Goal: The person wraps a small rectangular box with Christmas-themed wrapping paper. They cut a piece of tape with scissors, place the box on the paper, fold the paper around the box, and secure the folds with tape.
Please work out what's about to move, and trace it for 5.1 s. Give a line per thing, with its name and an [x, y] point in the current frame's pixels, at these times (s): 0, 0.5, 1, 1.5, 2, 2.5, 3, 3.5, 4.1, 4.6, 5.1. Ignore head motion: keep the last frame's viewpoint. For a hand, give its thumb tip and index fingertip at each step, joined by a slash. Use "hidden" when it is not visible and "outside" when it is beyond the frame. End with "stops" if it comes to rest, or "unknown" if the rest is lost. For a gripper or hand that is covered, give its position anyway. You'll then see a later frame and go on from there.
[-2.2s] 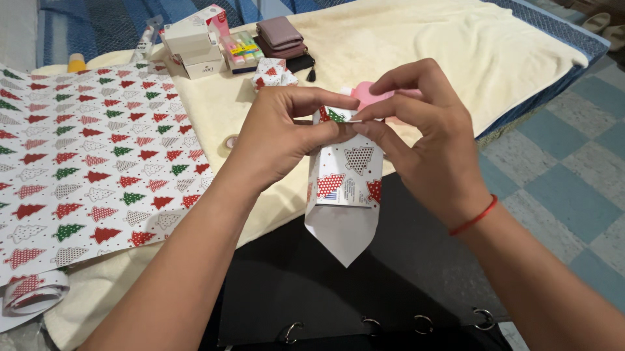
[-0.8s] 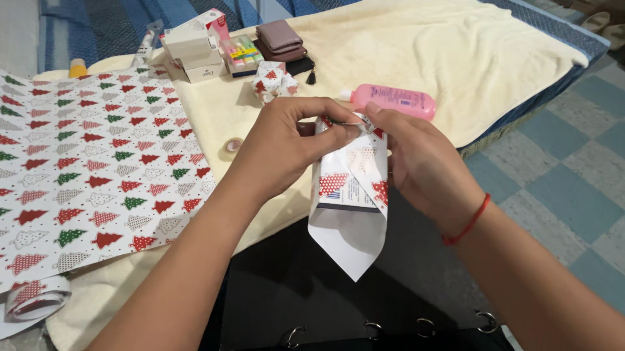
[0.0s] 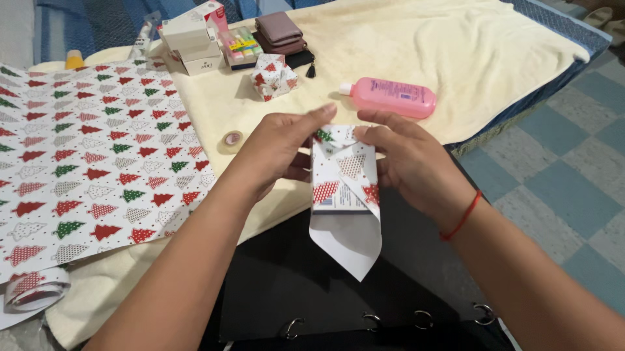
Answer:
small box in Christmas wrapping paper: [345, 173] [351, 178] [354, 179] [354, 173] [353, 168] [357, 160] [357, 156] [352, 162] [357, 164] [355, 166] [349, 157]
left hand: [330, 112]/[336, 135] [338, 141]/[337, 144] [343, 143]/[342, 143] [339, 137]/[339, 137] [339, 139]/[336, 130] [351, 143]/[345, 117] [352, 144]/[350, 110] [346, 147]/[346, 137] [356, 171]/[353, 125] [353, 172]/[352, 127] [345, 163]/[346, 114]
right hand: [366, 131]/[356, 117] [369, 136]/[357, 121] [365, 124]/[354, 127] [382, 117]/[360, 123] [361, 146]/[351, 112] [366, 126]/[357, 118] [372, 125]/[367, 112] [368, 128]/[366, 120] [369, 127]/[363, 121] [365, 138]/[356, 123] [361, 145]/[349, 134]

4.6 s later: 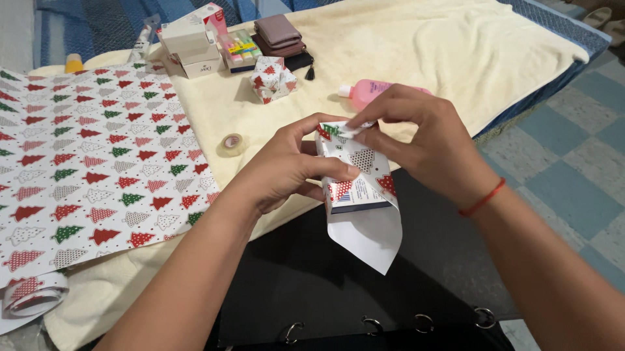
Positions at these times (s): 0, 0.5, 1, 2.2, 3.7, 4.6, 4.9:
small box in Christmas wrapping paper: [355, 169] [350, 160] [348, 159] [352, 173] [351, 171] [362, 161] [365, 177]
left hand: [354, 174]/[353, 129] [346, 166]/[346, 116] [345, 168]/[347, 111] [351, 181]/[353, 130] [330, 134]/[347, 131] [341, 134]/[343, 121] [322, 118]/[332, 140]
right hand: [366, 140]/[357, 126] [362, 147]/[350, 137] [389, 97]/[380, 102] [360, 144]/[367, 122] [375, 119]/[366, 106] [370, 131]/[361, 116] [370, 142]/[359, 128]

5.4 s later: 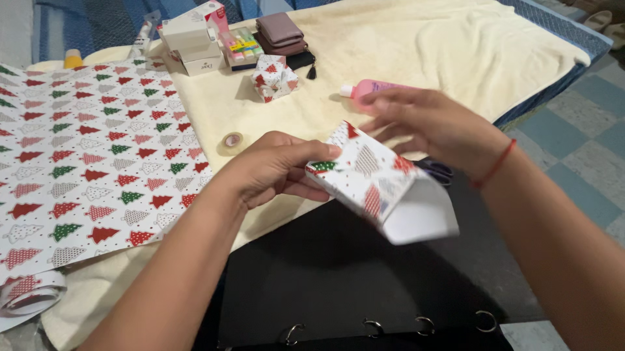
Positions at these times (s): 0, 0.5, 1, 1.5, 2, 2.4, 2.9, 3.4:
small box in Christmas wrapping paper: [364, 175] [352, 160] [351, 162] [349, 160] [353, 157] [355, 160] [351, 162] [350, 162]
piece of clear tape: hidden hidden hidden hidden [366, 109] [352, 137] [341, 151] [332, 157]
left hand: [331, 150]/[335, 166] [317, 142]/[323, 155] [318, 144]/[323, 158] [316, 143]/[320, 158] [320, 143]/[325, 155] [325, 145]/[328, 157] stops
right hand: [385, 112]/[369, 116] [400, 117]/[400, 121] [391, 110]/[395, 112] [395, 107]/[389, 110] [377, 103]/[359, 110] [356, 138]/[347, 146] [344, 154]/[356, 160] [339, 168]/[373, 153]

